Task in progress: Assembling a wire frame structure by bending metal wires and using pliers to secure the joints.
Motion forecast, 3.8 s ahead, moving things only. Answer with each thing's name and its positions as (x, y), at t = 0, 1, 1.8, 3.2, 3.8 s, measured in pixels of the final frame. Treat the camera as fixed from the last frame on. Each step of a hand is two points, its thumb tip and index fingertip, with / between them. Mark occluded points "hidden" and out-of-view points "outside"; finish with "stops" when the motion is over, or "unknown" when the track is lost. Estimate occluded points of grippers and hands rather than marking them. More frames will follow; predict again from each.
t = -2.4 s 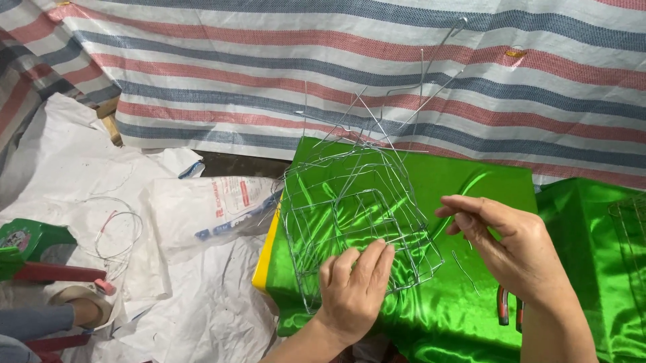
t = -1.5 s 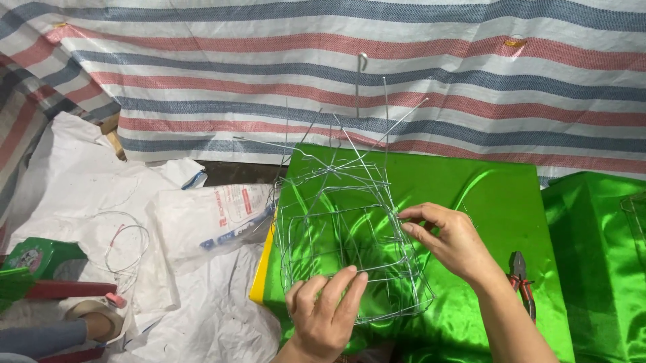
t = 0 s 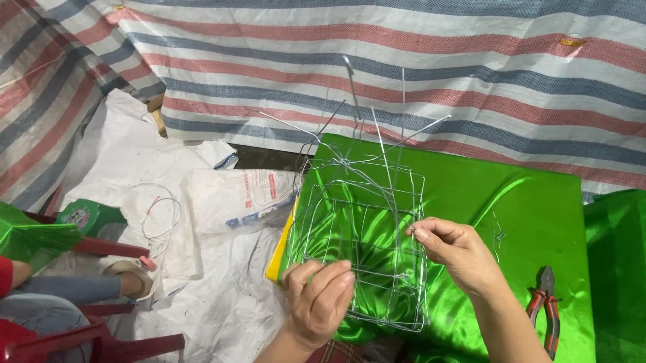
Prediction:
silver wire cage frame: (361, 232) (336, 236) (335, 238) (336, 237) (341, 236)
short thin tie wire: (412, 234) (360, 242) (358, 260) (352, 254) (357, 255)
left hand: (351, 272)/(348, 276) (362, 280)/(345, 271) (359, 278)/(349, 278) (332, 258)/(322, 277) (347, 263)/(334, 277)
right hand: (418, 232)/(404, 235) (365, 239)/(362, 229) (359, 254)/(356, 242) (359, 251)/(350, 234) (361, 253)/(358, 235)

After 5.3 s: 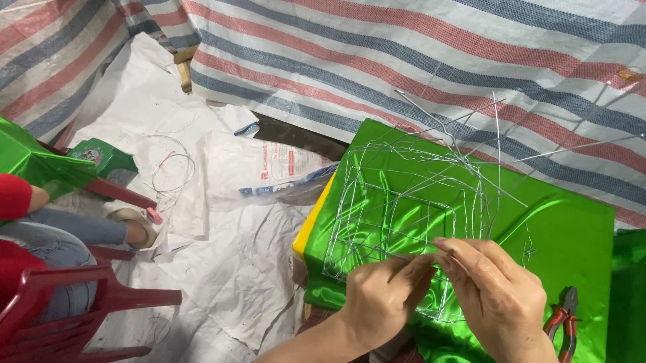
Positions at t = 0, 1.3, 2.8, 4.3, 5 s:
silver wire cage frame: (409, 220) (409, 217) (411, 222) (418, 218) (421, 226)
short thin tie wire: (432, 256) (434, 281) (430, 323) (421, 274) (426, 275)
left hand: (433, 268)/(433, 255) (428, 267)/(428, 258) (425, 269)/(428, 263) (419, 269)/(426, 263) (417, 268)/(426, 261)
right hand: (441, 262)/(442, 240) (439, 328)/(446, 311) (445, 326)/(426, 314) (419, 290)/(419, 280) (423, 291)/(426, 282)

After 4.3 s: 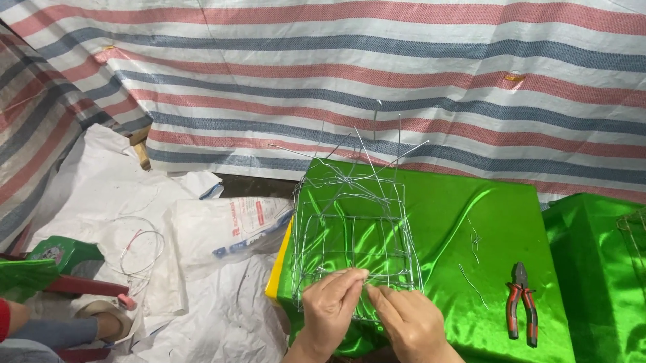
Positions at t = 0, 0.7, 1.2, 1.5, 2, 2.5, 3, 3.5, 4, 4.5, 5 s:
silver wire cage frame: (353, 234) (355, 239) (355, 240) (357, 239) (355, 239) (356, 243) (356, 241) (359, 238) (357, 242) (360, 242) (363, 244)
short thin tie wire: (367, 282) (369, 281) (369, 283) (370, 281) (373, 282) (384, 285) (374, 274) (378, 283) (381, 289) (380, 291) (391, 288)
left hand: (362, 278)/(365, 270) (360, 277)/(364, 269) (366, 286)/(365, 273) (366, 286)/(365, 274) (367, 281)/(367, 267) (370, 286)/(368, 268) (368, 282)/(367, 262) (368, 281)/(370, 267) (368, 284)/(368, 267) (369, 288)/(371, 269) (377, 293)/(381, 276)
right hand: (373, 298)/(368, 288) (370, 296)/(371, 287) (374, 299)/(373, 287) (379, 296)/(377, 285) (384, 303)/(383, 289) (400, 300)/(396, 289) (428, 345)/(429, 321) (389, 302)/(378, 290) (401, 307)/(389, 291) (402, 300)/(380, 303) (400, 289)/(389, 300)

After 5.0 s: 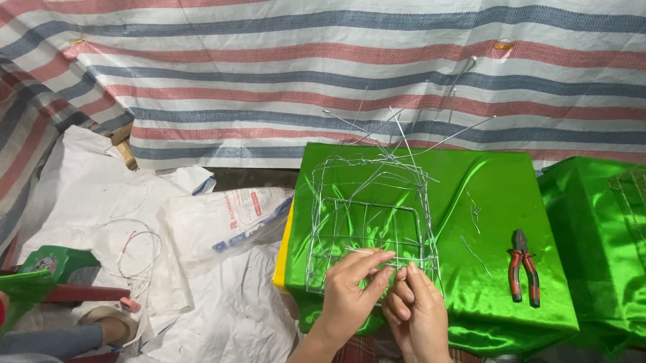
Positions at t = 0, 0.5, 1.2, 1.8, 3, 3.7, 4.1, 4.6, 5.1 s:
left hand: (390, 271)/(392, 254) (388, 273)/(390, 256) (396, 266)/(396, 252) (398, 252)/(394, 247) (387, 255)/(379, 242) (381, 258)/(374, 244) (397, 261)/(379, 251) (392, 251)/(384, 239) (387, 251)/(386, 248)
right hand: (410, 264)/(400, 276) (399, 281)/(400, 252) (405, 270)/(408, 249) (415, 242)/(403, 206) (395, 242)/(382, 237) (402, 238)/(392, 231) (425, 241)/(418, 228) (406, 238)/(397, 234) (384, 245)/(374, 241)

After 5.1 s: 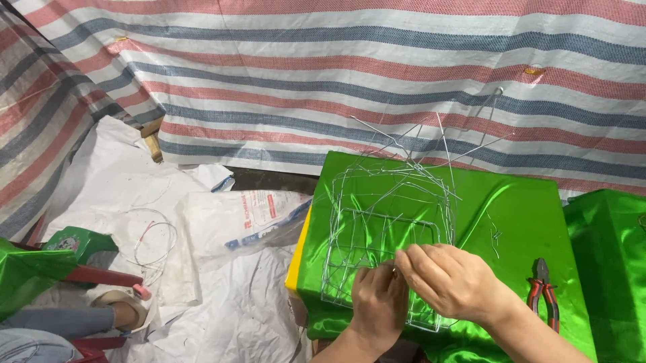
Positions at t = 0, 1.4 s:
left hand: (407, 267)/(407, 264) (389, 256)/(394, 243)
right hand: (407, 261)/(398, 256) (420, 279)/(428, 261)

